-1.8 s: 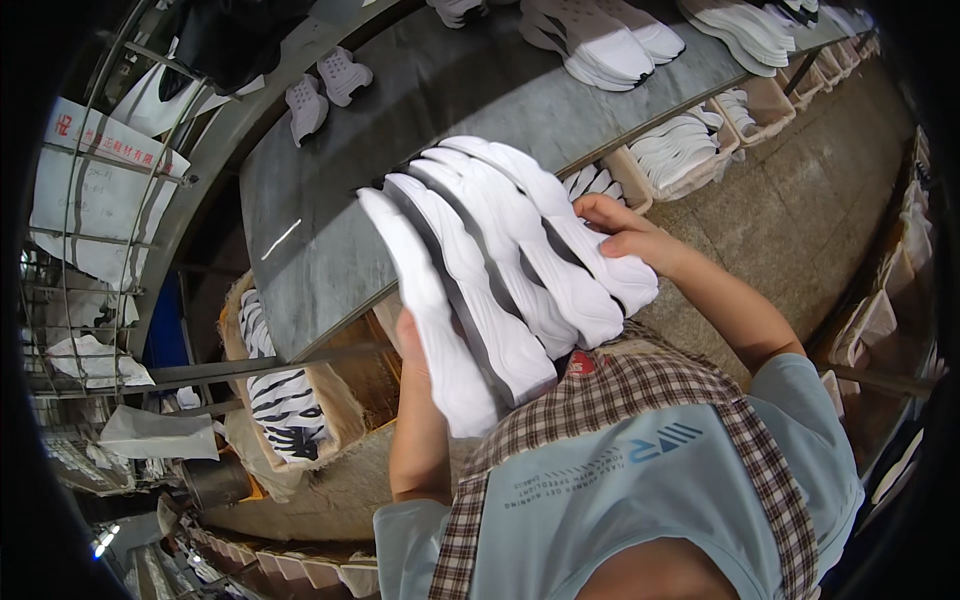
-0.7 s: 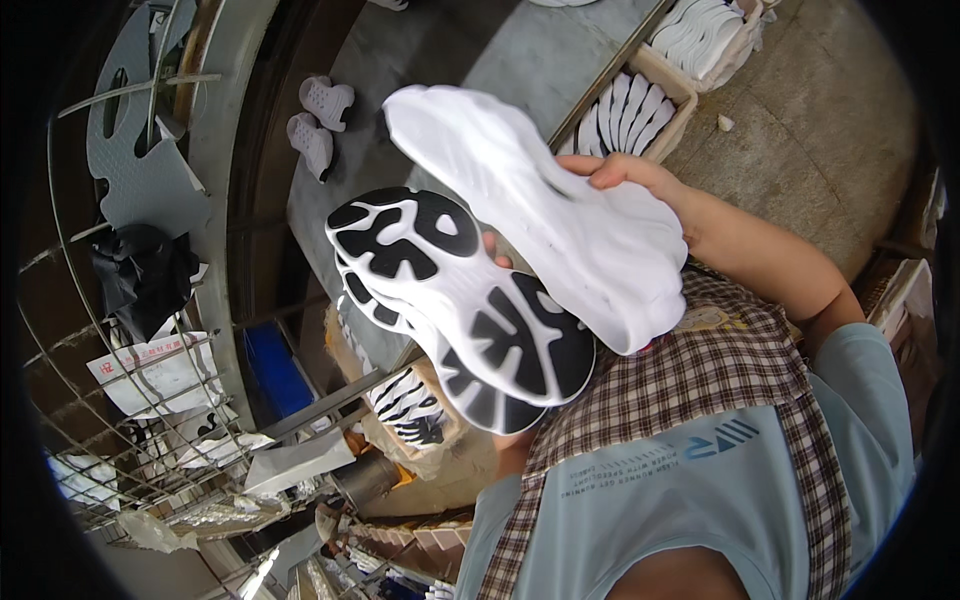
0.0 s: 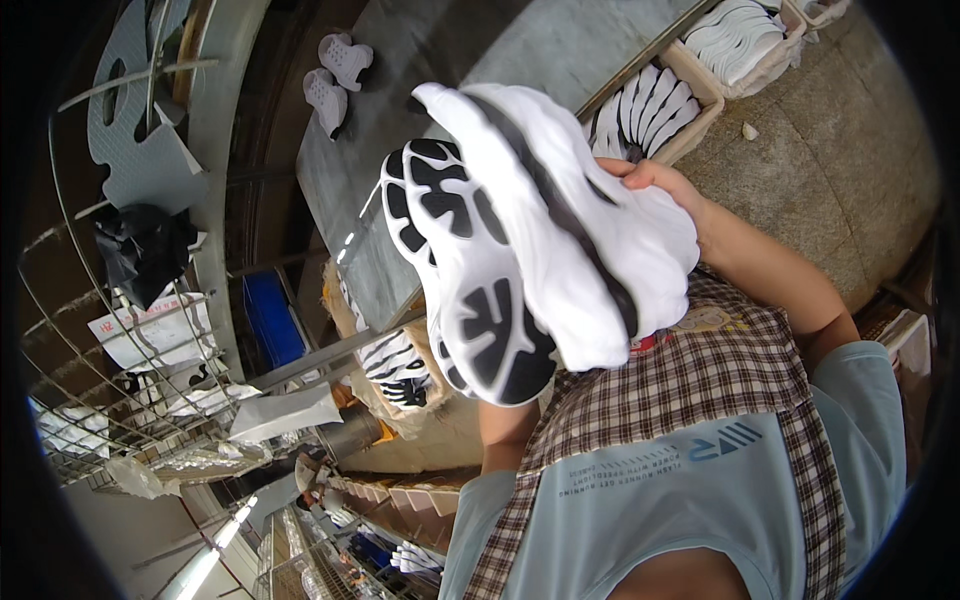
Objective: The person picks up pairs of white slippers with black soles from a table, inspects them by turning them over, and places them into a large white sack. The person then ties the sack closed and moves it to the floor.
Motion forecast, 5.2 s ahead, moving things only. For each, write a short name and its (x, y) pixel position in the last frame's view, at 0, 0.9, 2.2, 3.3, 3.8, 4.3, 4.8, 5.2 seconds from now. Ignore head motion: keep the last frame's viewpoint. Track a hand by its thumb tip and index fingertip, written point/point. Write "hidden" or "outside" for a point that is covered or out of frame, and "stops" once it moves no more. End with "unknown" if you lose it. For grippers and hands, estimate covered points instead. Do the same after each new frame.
stack of white shoe soles with black treads: (533, 240) (558, 258) (633, 195) (631, 140) (635, 125) (623, 129) (638, 125) (638, 125)
left hand: (467, 247)/(510, 192) (441, 235)/(475, 194) (577, 137)/(586, 126) (615, 109)/(602, 106) (626, 117)/(618, 95) (614, 112)/(597, 81) (659, 67)/(611, 40) outside/(572, 11)
right hand: (631, 185)/(566, 173) (630, 189)/(576, 187) (711, 198)/(667, 157) (659, 163)/(675, 152) (649, 165)/(649, 158) (682, 226)/(682, 225) (777, 237)/(781, 228) (753, 27)/(757, 4)

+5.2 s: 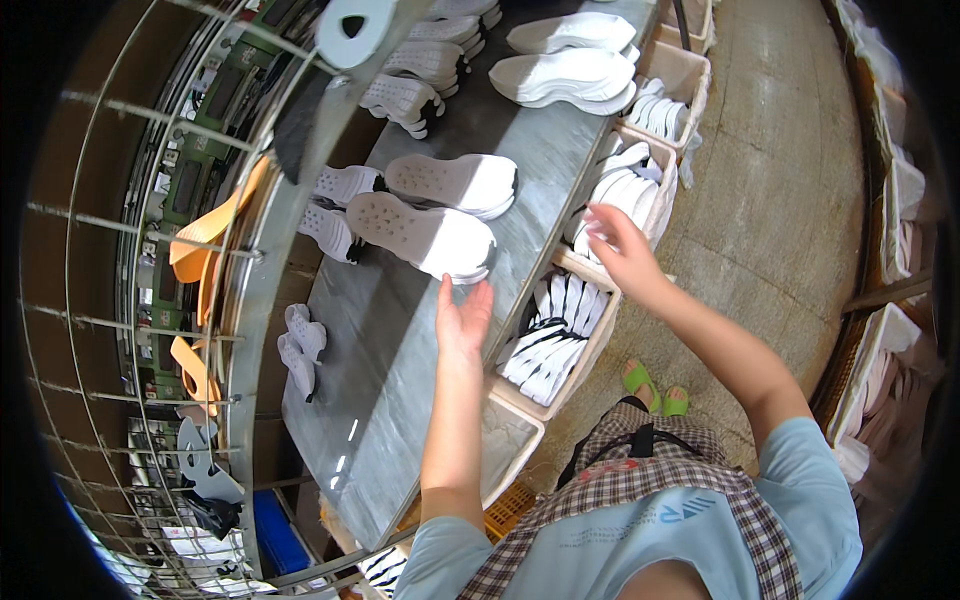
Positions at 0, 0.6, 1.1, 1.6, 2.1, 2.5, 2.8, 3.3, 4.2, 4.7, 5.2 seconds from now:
stack of white shoe soles with black treads: (427, 222) (448, 214) (432, 245) (431, 275) (518, 261) (633, 278) (666, 296) (673, 301) (646, 241) (620, 214) (615, 201)
left hand: (442, 276)/(458, 281) (407, 310)/(394, 304) (409, 235)/(374, 242) (382, 277)/(399, 259) (461, 273)/(490, 246) (594, 238)/(625, 232) (630, 264)/(655, 256) (646, 268)/(679, 266) (602, 214)/(624, 199) (576, 213)/(592, 199) (584, 262)/(594, 245)
right hand: (594, 240)/(595, 209) (525, 146)/(523, 149) (475, 220)/(476, 197) (434, 224)/(444, 251) (576, 211)/(549, 233) (703, 229)/(671, 281) (736, 260)/(704, 303) (740, 269)/(709, 312) (756, 228)/(729, 216) (758, 257)/(728, 182) (730, 263)/(723, 172)

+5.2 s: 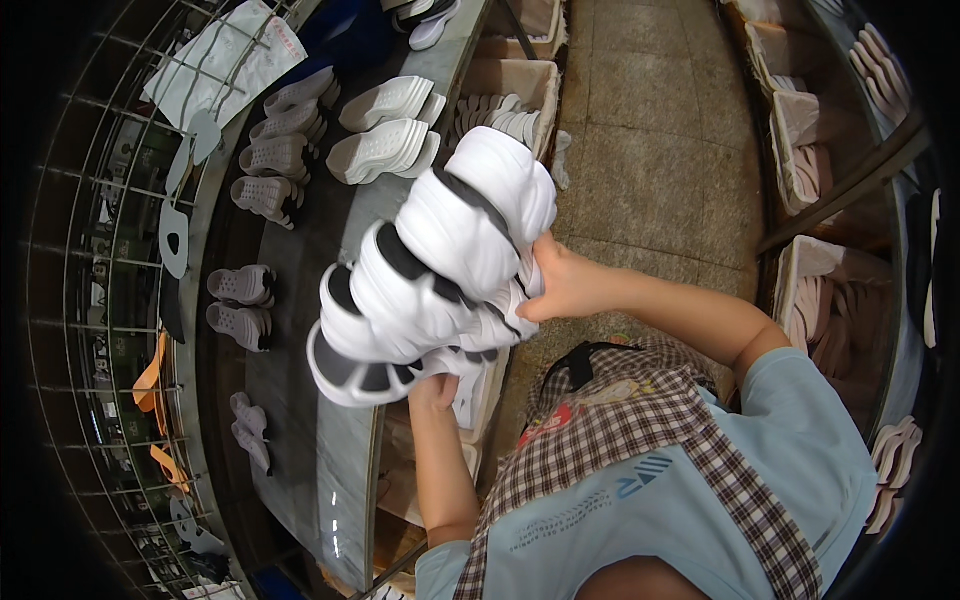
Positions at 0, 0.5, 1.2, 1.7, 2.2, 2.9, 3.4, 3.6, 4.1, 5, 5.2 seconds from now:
stack of white shoe soles with black treads: (435, 270) (482, 329) (440, 326) (433, 346) (444, 349) (454, 354) (454, 347) (464, 347) (491, 334) (554, 355) (585, 398)
left hand: (419, 332)/(432, 309) (421, 339)/(439, 308) (389, 337)/(405, 294) (385, 363)/(405, 312) (378, 376)/(388, 313) (389, 362)/(417, 314) (379, 357)/(412, 308) (388, 341)/(415, 309) (375, 340)/(405, 297) (520, 338)/(456, 320) (511, 403)/(503, 358)
right hand: (524, 312)/(514, 221) (524, 259)/(492, 252) (514, 244)/(452, 251) (517, 287)/(465, 297) (538, 276)/(485, 285) (547, 285)/(491, 296) (559, 278)/(503, 281) (546, 292)/(494, 297) (570, 279)/(521, 295) (547, 318)/(536, 322) (566, 370)/(562, 379)

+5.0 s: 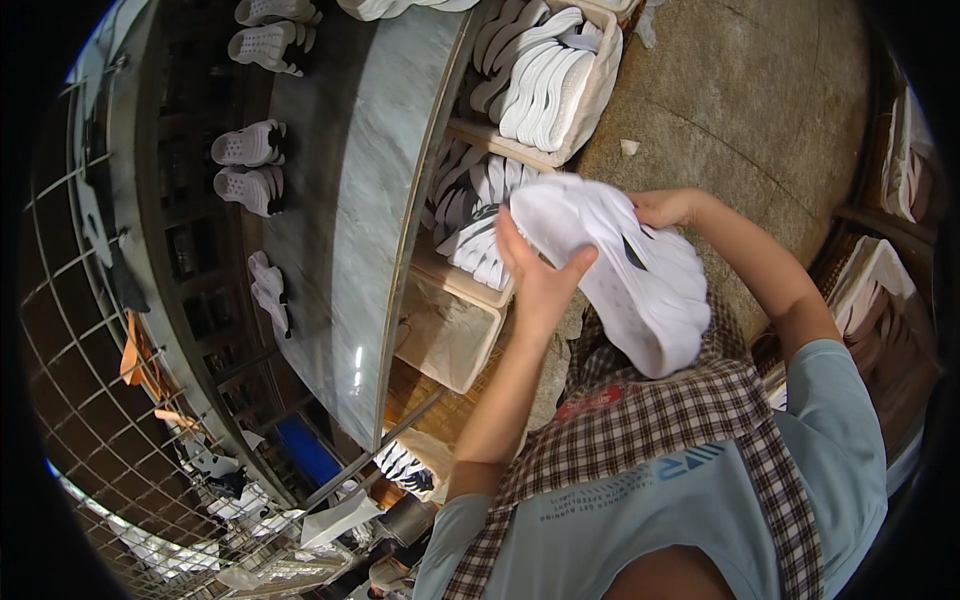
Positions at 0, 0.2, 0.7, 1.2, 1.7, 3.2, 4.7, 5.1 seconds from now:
stack of white shoe soles with black treads: (618, 270) (635, 323) (560, 325) (492, 200) (494, 196) (491, 228) stops
small stack of white shoe soles: (249, 145) (249, 145) (249, 145) hidden hidden (361, 235) (464, 302) (443, 301)
left hand: (586, 247)/(508, 206) (556, 316)/(555, 249) (494, 347)/(497, 321) (466, 232)/(455, 209) (475, 218)/(457, 195) (389, 337)/(383, 297) (439, 307)/(451, 276) (427, 322)/(425, 283)
right hand: (620, 221)/(602, 213) (622, 277)/(613, 279) (584, 235)/(586, 230) (635, 283)/(639, 285) (624, 281)/(626, 283) (478, 245)/(459, 246) (479, 340)/(514, 258) (466, 389)/(499, 268)

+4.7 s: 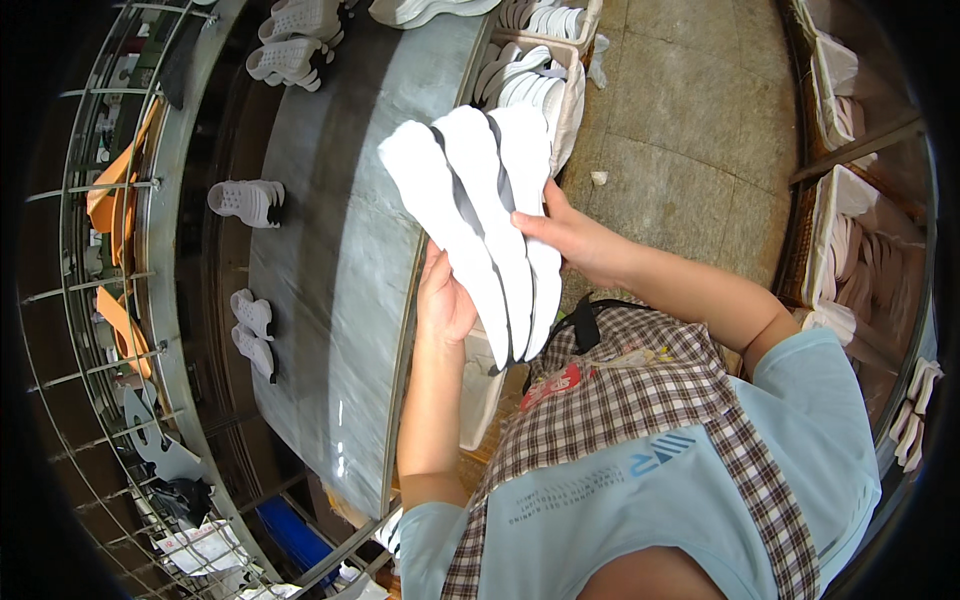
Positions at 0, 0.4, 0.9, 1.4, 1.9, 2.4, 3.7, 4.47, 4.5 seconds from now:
small stack of white shoe soles: (483, 225) (464, 214) (438, 254) (446, 258) (419, 293) (440, 281) (465, 274) (360, 187) (360, 187)
left hand: (456, 242)/(464, 218) (444, 255)/(441, 218) (433, 252)/(446, 205) (421, 262)/(448, 229) (385, 302)/(414, 239) (365, 322)/(405, 237) (422, 264)/(450, 242) (289, 224)/(306, 230) (279, 229)/(292, 237)
right hand: (513, 218)/(526, 181) (504, 276)/(518, 168) (513, 222)/(478, 134) (534, 239)/(488, 194) (527, 235)/(465, 234) (529, 232)/(486, 207) (502, 234)/(461, 228) (528, 236)/(522, 242) (528, 238)/(523, 244)

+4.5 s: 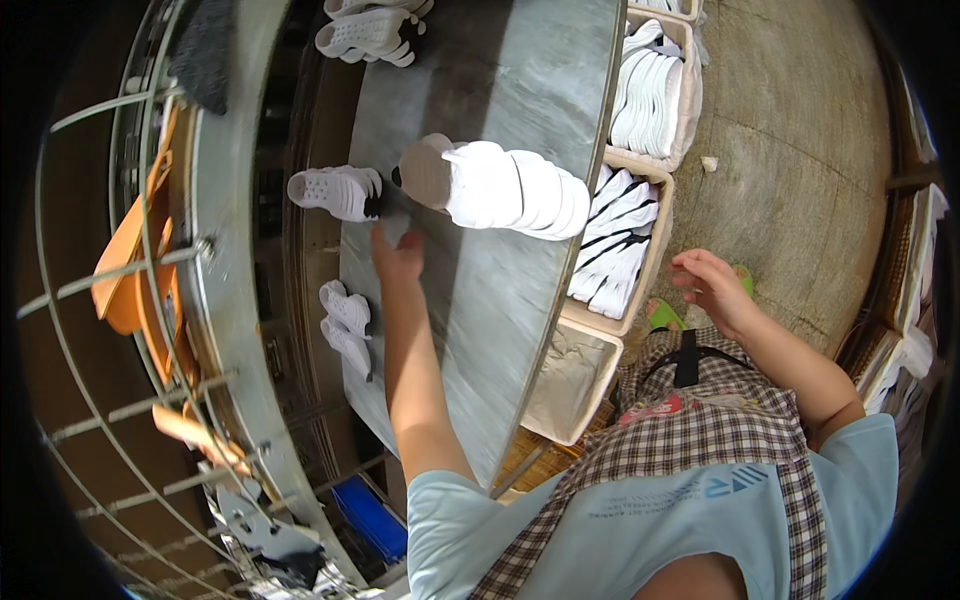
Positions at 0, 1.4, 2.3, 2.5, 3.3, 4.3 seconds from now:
small stack of white shoe soles: (334, 192) (589, 368) (731, 319) (723, 307) (686, 235) (578, 438)
left hand: (378, 223)/(392, 229) (538, 365)/(552, 341) (663, 279)/(693, 274) (675, 281)/(683, 264) (638, 318)/(624, 257) (503, 423)/(508, 365)
right hand: (688, 259)/(679, 264) (631, 330)/(603, 320) (758, 240)/(720, 277) (754, 236)/(711, 258) (775, 304)/(737, 244) (661, 410)/(592, 348)

